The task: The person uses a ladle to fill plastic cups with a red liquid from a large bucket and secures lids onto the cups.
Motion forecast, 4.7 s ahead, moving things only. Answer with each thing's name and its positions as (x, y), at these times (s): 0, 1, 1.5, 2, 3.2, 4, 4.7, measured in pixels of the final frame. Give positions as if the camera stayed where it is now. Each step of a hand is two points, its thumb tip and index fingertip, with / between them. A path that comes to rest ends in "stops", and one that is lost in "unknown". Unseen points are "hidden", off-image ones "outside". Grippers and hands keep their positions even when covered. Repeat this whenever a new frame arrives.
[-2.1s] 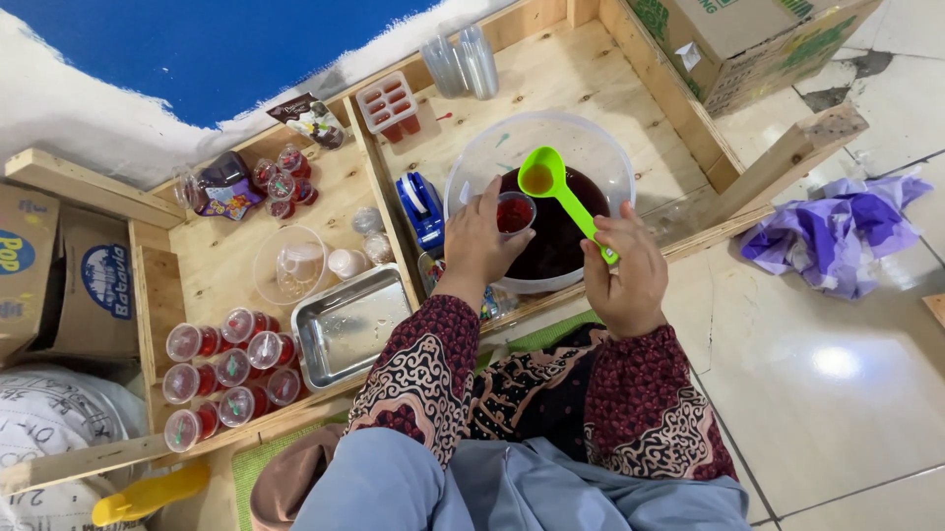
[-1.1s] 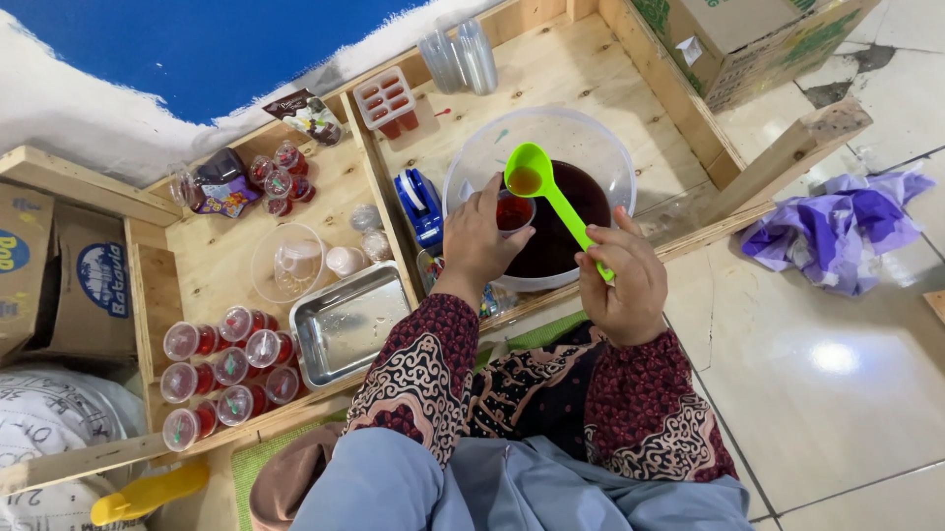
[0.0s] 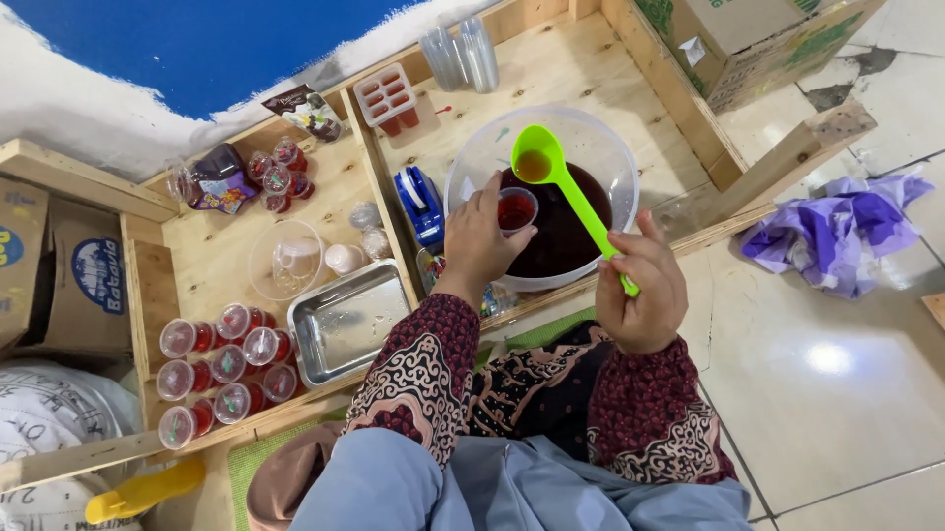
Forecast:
green plastic ladle: (565, 184) (584, 204) (536, 215) stops
small clear cup of red liquid: (515, 211) (514, 208) (493, 220) (420, 348) (392, 343) (380, 309) (352, 311)
left hand: (534, 229)/(497, 174) (533, 228)/(497, 171) (515, 246)/(461, 181) (434, 373)/(389, 312) (376, 361)/(351, 318) (359, 328)/(339, 298) (323, 304)/(309, 291)
right hand: (603, 259)/(612, 256) (588, 217)/(598, 209) (570, 228)/(584, 216) (473, 308)/(477, 302) (394, 346)/(392, 326) (374, 303)/(374, 295) (311, 255)/(306, 241)

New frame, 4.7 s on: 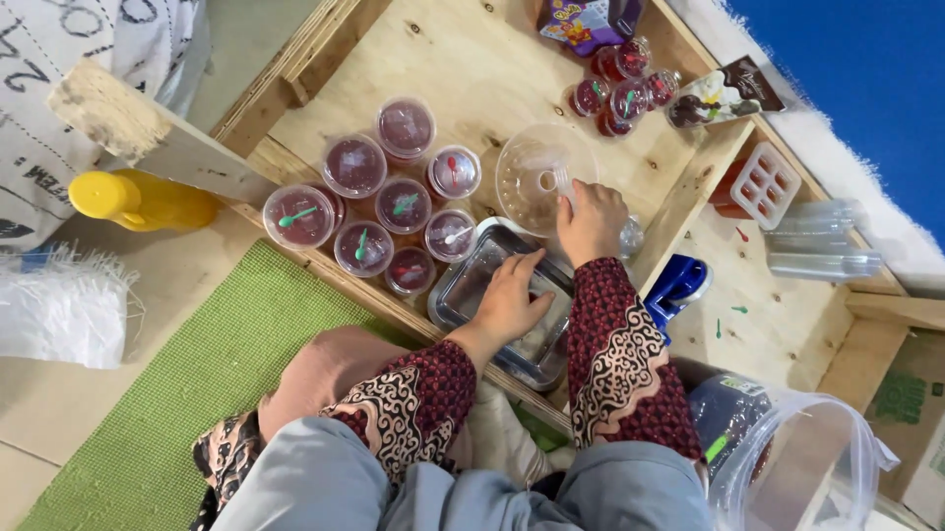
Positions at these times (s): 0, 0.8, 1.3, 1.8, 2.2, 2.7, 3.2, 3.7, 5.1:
small clear plastic lid: hidden (556, 270) (557, 293) (558, 324) (542, 318) (539, 313) (532, 309) stops
left hand: (551, 297)/(540, 250) (542, 257)/(528, 232) (553, 290)/(562, 274) (538, 256)/(545, 250) (542, 259)/(548, 256) (536, 292)/(539, 278) (517, 310)/(517, 290) (517, 311)/(513, 299) (518, 312)/(521, 296)
right hand: (560, 200)/(573, 185) (554, 281)/(559, 280) (530, 316)/(558, 298) (537, 339)/(562, 313) (525, 337)/(557, 296) (519, 332)/(549, 290) (519, 335)/(546, 292) (531, 337)/(536, 288) (530, 330)/(546, 290)

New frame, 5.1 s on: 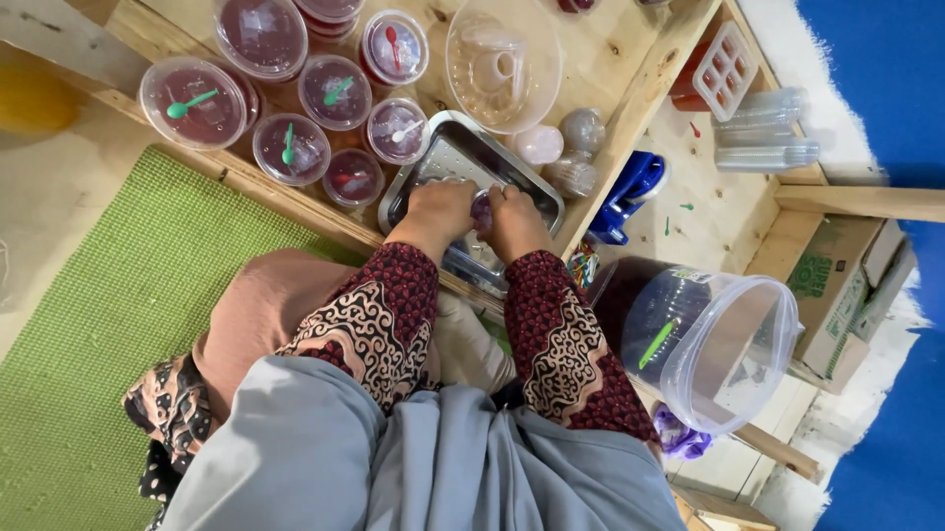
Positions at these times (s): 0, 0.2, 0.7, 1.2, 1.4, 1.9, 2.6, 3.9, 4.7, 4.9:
left hand: (470, 216)/(470, 199) (471, 212)/(468, 194) (472, 208)/(483, 190) (476, 203)/(482, 193) (476, 204)/(483, 193) (476, 195)/(477, 186) (484, 205)/(478, 190) (490, 211)/(482, 184) stops
right hand: (483, 235)/(496, 190) (484, 240)/(493, 191) (479, 239)/(505, 193) (480, 237)/(493, 191) (479, 240)/(494, 195) (463, 232)/(485, 184) (460, 228)/(475, 192) stops

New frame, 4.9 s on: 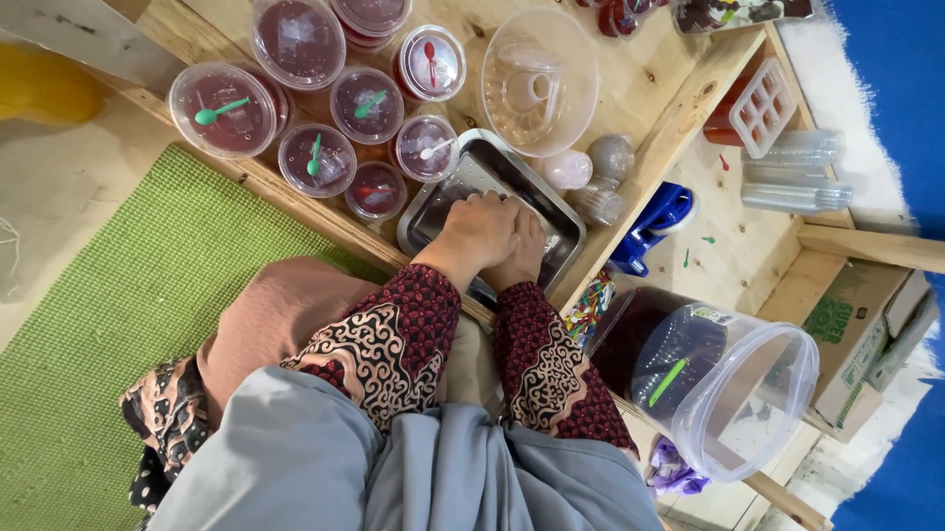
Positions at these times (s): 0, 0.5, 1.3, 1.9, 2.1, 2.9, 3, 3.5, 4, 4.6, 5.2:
right hand: (477, 240)/(500, 214) (482, 236)/(506, 209) (483, 236)/(507, 203) (484, 238)/(507, 208) (485, 238)/(508, 208) (481, 236)/(504, 208) (481, 236)/(505, 208) (484, 239)/(506, 211) (480, 235)/(503, 205) (501, 234)/(521, 203) (500, 250)/(537, 218)

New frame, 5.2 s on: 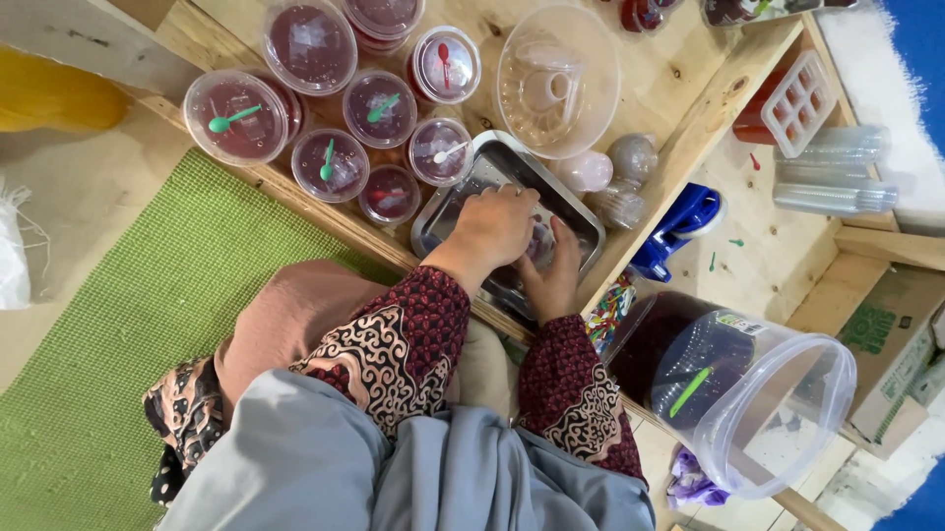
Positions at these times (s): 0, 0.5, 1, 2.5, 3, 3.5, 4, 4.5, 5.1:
tiny white plastic spoon: hidden hidden hidden hidden hidden (572, 302) (542, 265) (524, 253) (534, 255)
left hand: (527, 218)/(529, 203) (525, 218)/(528, 204) (530, 224)/(529, 203) (529, 240)/(545, 229) (528, 238)/(542, 223) (533, 234)/(544, 218) (519, 230)/(527, 214) (519, 232)/(528, 214) (522, 239)/(527, 222)
right hand: (514, 252)/(551, 220) (521, 256)/(551, 225) (596, 329)/(610, 316) (586, 320)/(595, 308) (596, 316)/(600, 314) (578, 310)/(577, 302) (547, 278)/(544, 271) (529, 264)/(525, 257) (541, 265)/(535, 257)

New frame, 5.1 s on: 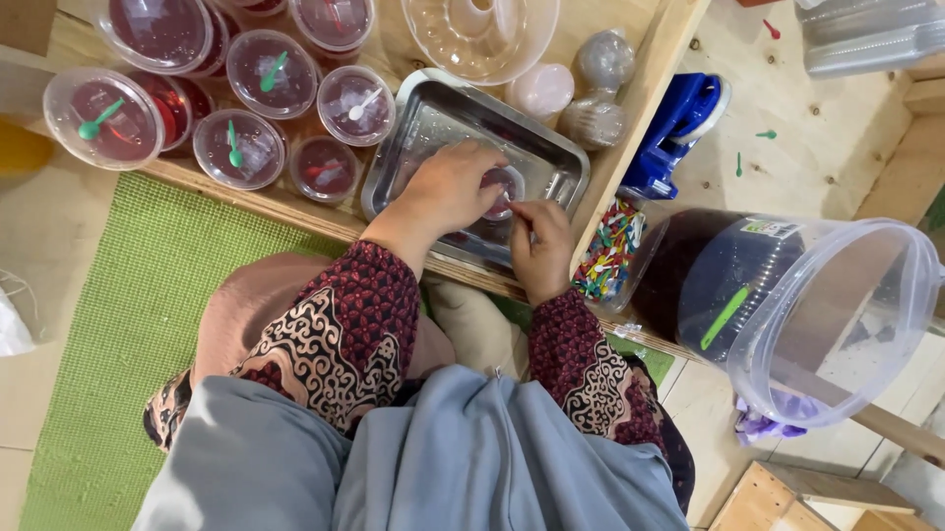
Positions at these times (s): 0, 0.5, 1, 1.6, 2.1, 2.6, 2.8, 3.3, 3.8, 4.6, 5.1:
small clear cup of red liquid: (499, 193) (499, 193) (502, 188) (506, 187) (507, 188) (506, 190) (505, 190) (516, 211) (511, 213) (515, 212) (519, 213)
small clear plastic lid: (501, 192) (501, 192) (503, 187) (508, 186) (509, 187) (508, 189) (506, 189) (517, 210) (512, 212) (516, 211) (520, 210)
tiny white plastic spoon: (508, 202) (525, 232) (612, 276) (584, 249) (621, 244) (615, 243) (613, 243) (612, 240) (569, 230) (523, 216) (514, 212)
left hand: (495, 186)/(500, 165) (499, 191)/(503, 166) (500, 188)/(507, 164) (504, 189)/(506, 186) (497, 185)/(501, 176) (486, 174)/(490, 162) (481, 183)/(489, 155) (492, 206)/(503, 182) (491, 211)/(501, 182) (492, 214)/(504, 190) (498, 218)/(509, 193)
right hand: (519, 212)/(507, 205) (540, 248)/(531, 238) (617, 293)/(613, 286) (591, 262)/(588, 257) (625, 256)/(622, 247) (621, 261)/(617, 249) (620, 262)/(616, 249) (620, 260)/(615, 247) (581, 243)/(575, 238) (535, 227)/(528, 222) (527, 226)/(523, 219)

